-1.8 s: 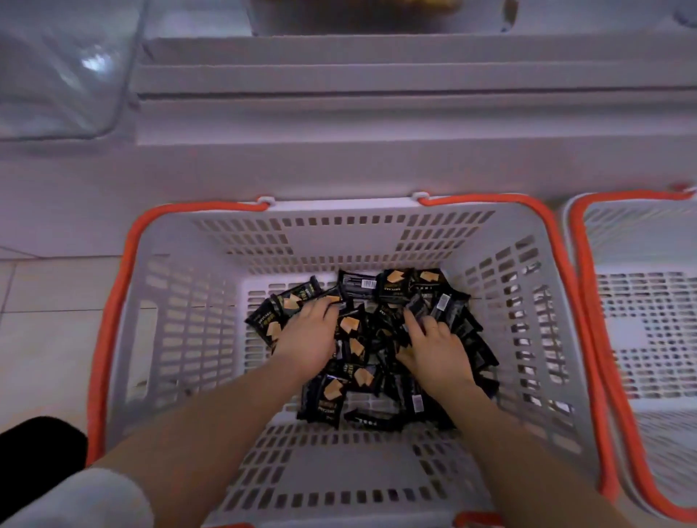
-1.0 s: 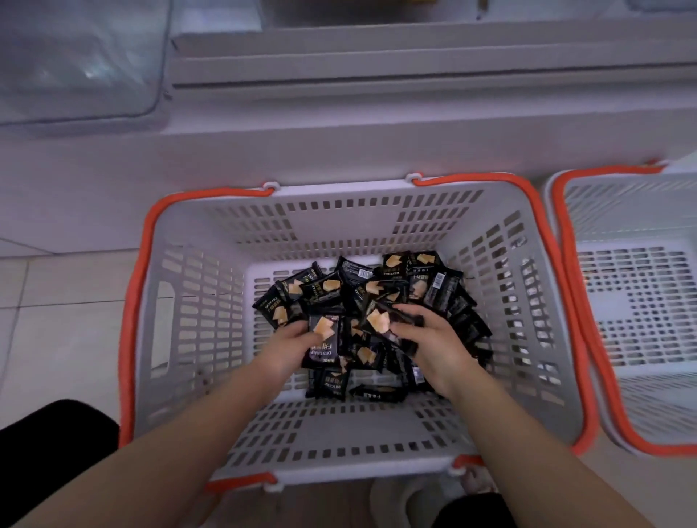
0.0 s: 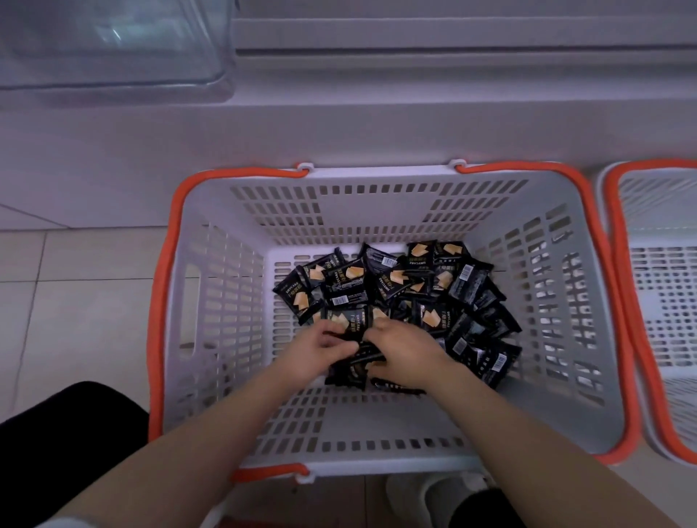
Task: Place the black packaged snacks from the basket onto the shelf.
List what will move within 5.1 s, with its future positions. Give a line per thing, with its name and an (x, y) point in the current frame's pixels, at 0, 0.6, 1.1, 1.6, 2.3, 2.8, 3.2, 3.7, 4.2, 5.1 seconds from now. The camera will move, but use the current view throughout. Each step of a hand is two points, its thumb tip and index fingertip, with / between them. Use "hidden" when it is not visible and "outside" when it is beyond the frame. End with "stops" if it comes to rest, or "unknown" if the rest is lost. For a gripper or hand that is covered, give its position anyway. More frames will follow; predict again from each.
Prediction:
bunch of black snack packets: (362, 352) (419, 331) (397, 337) (383, 337) (302, 325) hidden outside outside outside outside
left hand: (356, 345)/(348, 337) (356, 359)/(344, 365) (308, 331)/(331, 334) (332, 315)/(355, 321) (283, 267)/(324, 290) outside unknown
right hand: (367, 364)/(362, 335) (413, 331)/(417, 315) (388, 332)/(397, 312) (377, 339)/(368, 323) (325, 341)/(293, 278) unknown

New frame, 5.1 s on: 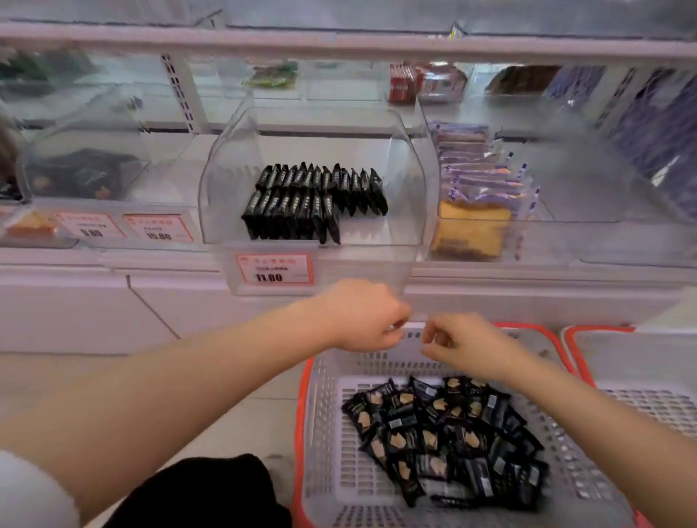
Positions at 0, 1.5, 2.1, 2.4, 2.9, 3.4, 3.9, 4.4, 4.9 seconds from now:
bunch of black snack packets: hidden (391, 487) (401, 449) (398, 466) (430, 452) (454, 436) (429, 411) (428, 301) (358, 211)
left hand: (407, 324)/(400, 319) (387, 476)/(388, 480) (394, 439)/(396, 439) (407, 472)/(406, 458) (373, 449)/(368, 430) (421, 437)/(406, 427) (410, 389)/(418, 389) (381, 296)/(403, 309) (314, 214)/(323, 195)
right hand: (416, 348)/(422, 345) (417, 448)/(410, 427) (400, 449)/(411, 460) (405, 477)/(388, 423) (430, 456)/(432, 451) (451, 436)/(456, 425) (436, 404)/(432, 388) (417, 307)/(427, 281) (350, 208)/(367, 213)

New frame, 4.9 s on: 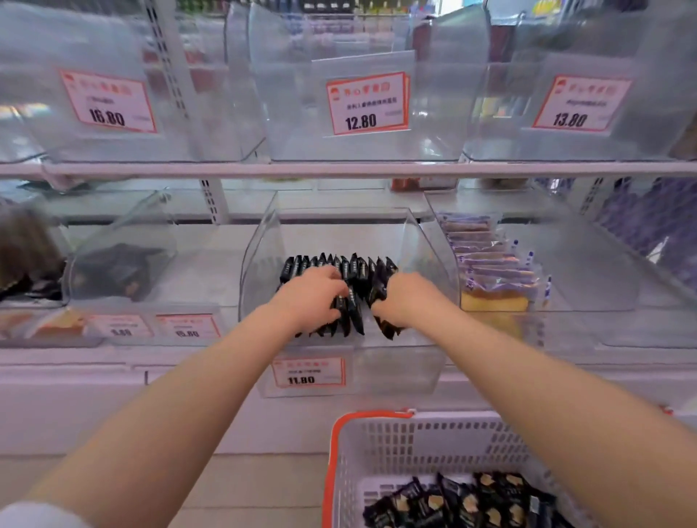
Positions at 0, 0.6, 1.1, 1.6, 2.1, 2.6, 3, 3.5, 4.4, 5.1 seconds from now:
bunch of black snack packets: (383, 305) (373, 312) (374, 305) (368, 306) stops
bunch of black snack packets: hidden hidden hidden hidden hidden hidden (537, 525) outside (499, 525) (547, 484)
left hand: (340, 307)/(347, 288) (373, 326)/(355, 288) (350, 313)/(350, 284) (458, 453)/(449, 437) outside outside outside outside/(483, 513) outside/(420, 505) (462, 462)/(481, 466)
right hand: (376, 303)/(393, 308) (379, 330)/(385, 309) (388, 310)/(385, 308) (507, 456)/(493, 443) outside outside (522, 524)/(529, 524) outside outside/(486, 516) (547, 502)/(529, 468)

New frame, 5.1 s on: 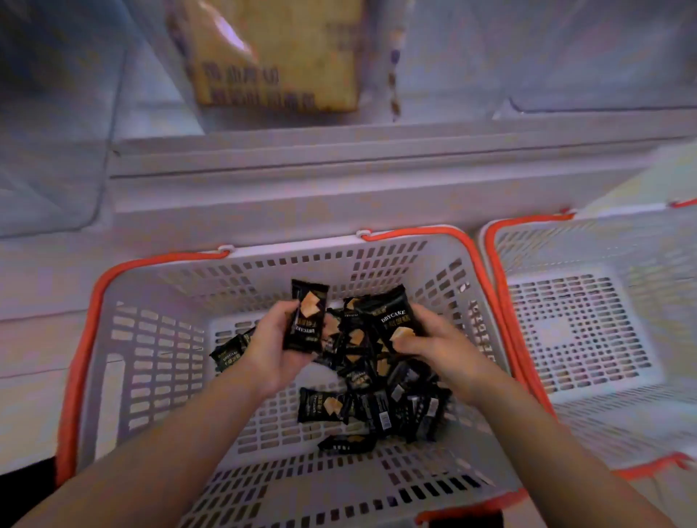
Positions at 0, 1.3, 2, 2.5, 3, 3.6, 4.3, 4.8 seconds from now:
bunch of black snack packets: (394, 320) outside (88, 42) (126, 86) (121, 64) outside outside outside
bunch of black snack packets: hidden hidden hidden hidden hidden hidden (309, 429) (338, 406)

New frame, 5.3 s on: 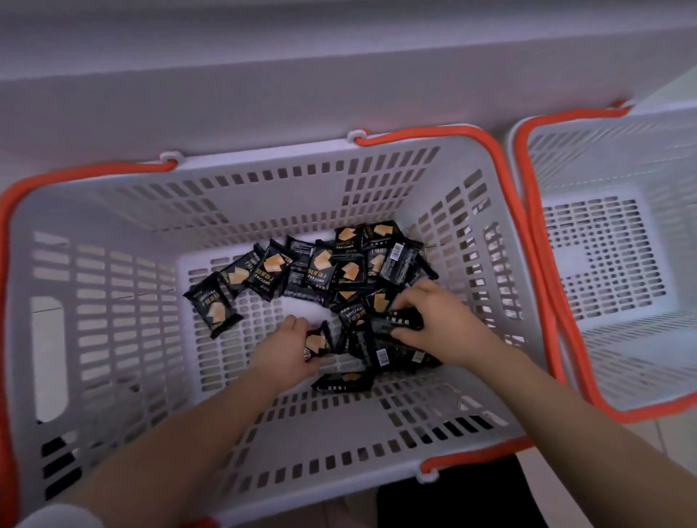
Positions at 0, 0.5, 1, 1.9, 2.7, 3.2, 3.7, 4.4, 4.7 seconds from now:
bunch of black snack packets: (316, 342) (306, 339) (327, 331) (299, 333) (311, 282) (143, 285) hidden hidden hidden
left hand: (320, 356)/(309, 325) (304, 325)/(306, 327) (320, 314)/(329, 315) (291, 333)/(295, 320) (286, 272)/(293, 253) (155, 361)/(145, 189) unknown
right hand: (388, 327)/(387, 299) (362, 323)/(376, 308) (338, 337)/(338, 285) (356, 321)/(364, 305) (336, 278)/(337, 257) (182, 329)/(242, 206) unknown

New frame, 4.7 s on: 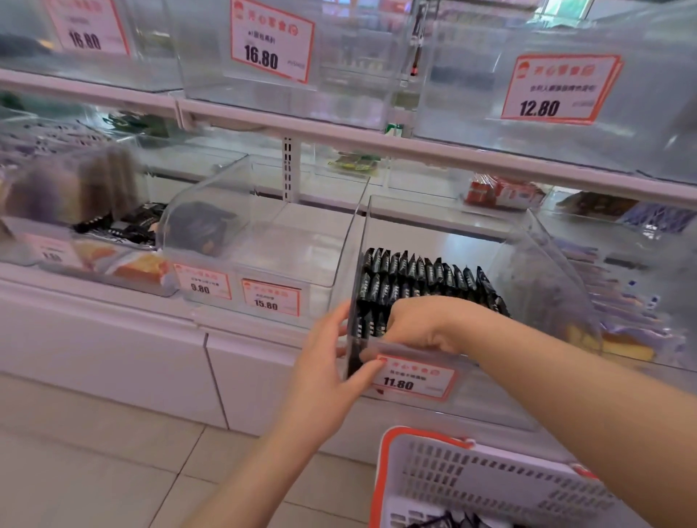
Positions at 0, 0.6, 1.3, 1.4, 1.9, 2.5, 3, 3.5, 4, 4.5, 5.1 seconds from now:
bunch of black snack packets: hidden hidden hidden hidden outside outside outside outside outside outside (619, 518)
left hand: (385, 359)/(363, 300) (385, 369)/(378, 349) outside outside outside outside outside outside outside outside (611, 501)/(633, 514)
right hand: (363, 357)/(386, 361) (372, 312)/(406, 329) outside outside outside outside outside outside outside outside outside/(635, 512)

